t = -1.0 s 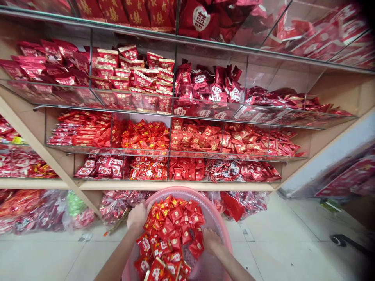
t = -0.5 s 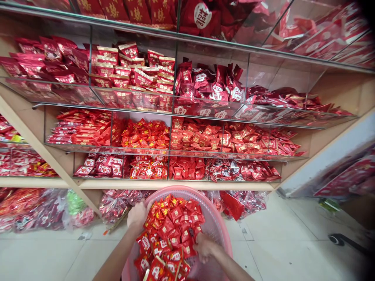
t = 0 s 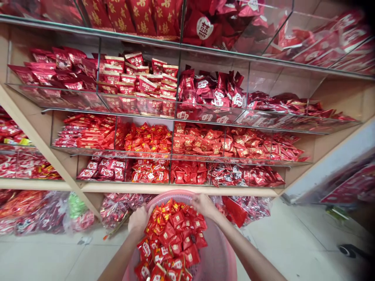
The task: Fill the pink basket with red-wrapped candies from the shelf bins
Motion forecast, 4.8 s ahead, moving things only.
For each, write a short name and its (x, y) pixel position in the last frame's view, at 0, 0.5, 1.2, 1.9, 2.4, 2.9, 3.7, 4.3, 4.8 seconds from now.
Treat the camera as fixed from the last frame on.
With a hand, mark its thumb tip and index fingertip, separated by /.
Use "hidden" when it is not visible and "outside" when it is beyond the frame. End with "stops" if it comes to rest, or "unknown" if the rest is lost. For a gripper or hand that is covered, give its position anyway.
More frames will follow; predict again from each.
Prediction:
red-wrapped candy: hidden hidden (176, 175) (182, 194) (186, 245) hidden hidden hidden hidden
red-wrapped candy: hidden hidden hidden hidden hidden hidden hidden (183, 175) (190, 209)

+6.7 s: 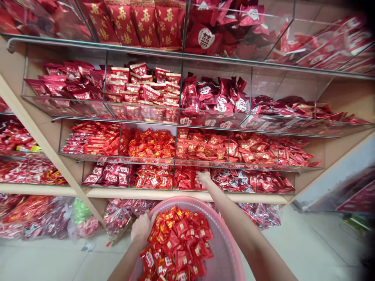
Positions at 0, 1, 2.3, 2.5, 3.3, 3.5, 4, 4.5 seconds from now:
pink plastic basket: (185, 251) (185, 253) (184, 258) (184, 257) (185, 253) (185, 253) (185, 255) (183, 258)
red-wrapped candy: hidden (197, 178) (184, 253) stops
red-wrapped candy: hidden hidden hidden hidden hidden hidden (201, 183) (210, 194)
right hand: (195, 169)/(195, 172) (200, 173)/(201, 174) (190, 245)/(196, 252) (194, 217)/(197, 227) (200, 183)/(199, 181) (201, 182)/(200, 182) (200, 181)/(200, 181) (208, 190)/(208, 192)

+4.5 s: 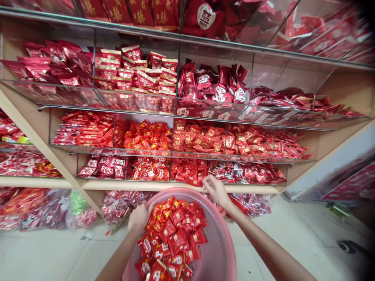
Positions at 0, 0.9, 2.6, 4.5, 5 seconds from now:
small bunch of red-wrapped candies: hidden hidden (201, 235) hidden (202, 221)

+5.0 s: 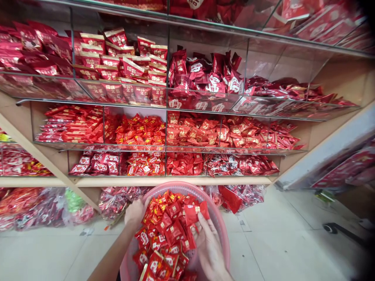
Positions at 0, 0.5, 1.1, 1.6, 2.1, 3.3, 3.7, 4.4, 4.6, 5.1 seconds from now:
small bunch of red-wrapped candies: (196, 213) (195, 212) (196, 233) (198, 227) (197, 225) hidden hidden hidden hidden hidden
red-wrapped candy: hidden hidden hidden hidden hidden hidden (188, 170) (197, 218) (195, 225) (189, 225)
right hand: (201, 217)/(202, 214) (205, 217)/(202, 215) (201, 236)/(202, 236) (200, 229)/(202, 226) (203, 231)/(206, 233) (187, 171)/(189, 171) (185, 166)/(186, 169) (199, 216)/(204, 219) (197, 223)/(201, 224) (194, 222)/(195, 223)

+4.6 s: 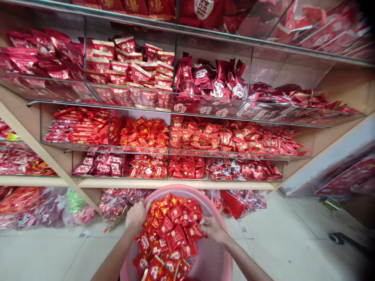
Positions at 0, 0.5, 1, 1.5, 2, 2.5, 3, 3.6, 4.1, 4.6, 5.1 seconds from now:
pink plastic basket: (176, 243) (177, 243) (177, 240) (178, 236) (177, 235) (177, 240) (177, 241) (177, 241) (177, 240) (178, 238) (179, 236)
red-wrapped candy: hidden hidden hidden hidden (178, 173) (185, 172) (194, 202) (186, 222) (186, 221) hidden hidden
right hand: (199, 227)/(203, 229) (196, 227)/(197, 228) (197, 211)/(200, 217) (184, 171)/(184, 174) (179, 170)/(180, 172) (186, 169)/(188, 171) (200, 200)/(204, 206) (190, 220)/(194, 222) (191, 217)/(195, 225) (179, 171)/(179, 172) (178, 164)/(178, 165)

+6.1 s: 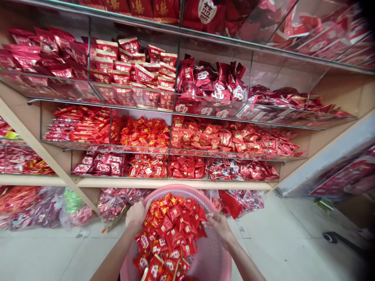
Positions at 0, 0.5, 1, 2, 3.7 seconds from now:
pink plastic basket: (176, 243) (175, 243) (175, 243) (175, 243) (176, 233)
red-wrapped candy: (202, 218) (200, 230) hidden hidden hidden
right hand: (205, 215)/(208, 218) (206, 221)/(207, 226) (207, 224)/(205, 229) (210, 229)/(205, 228) (178, 165)/(180, 166)

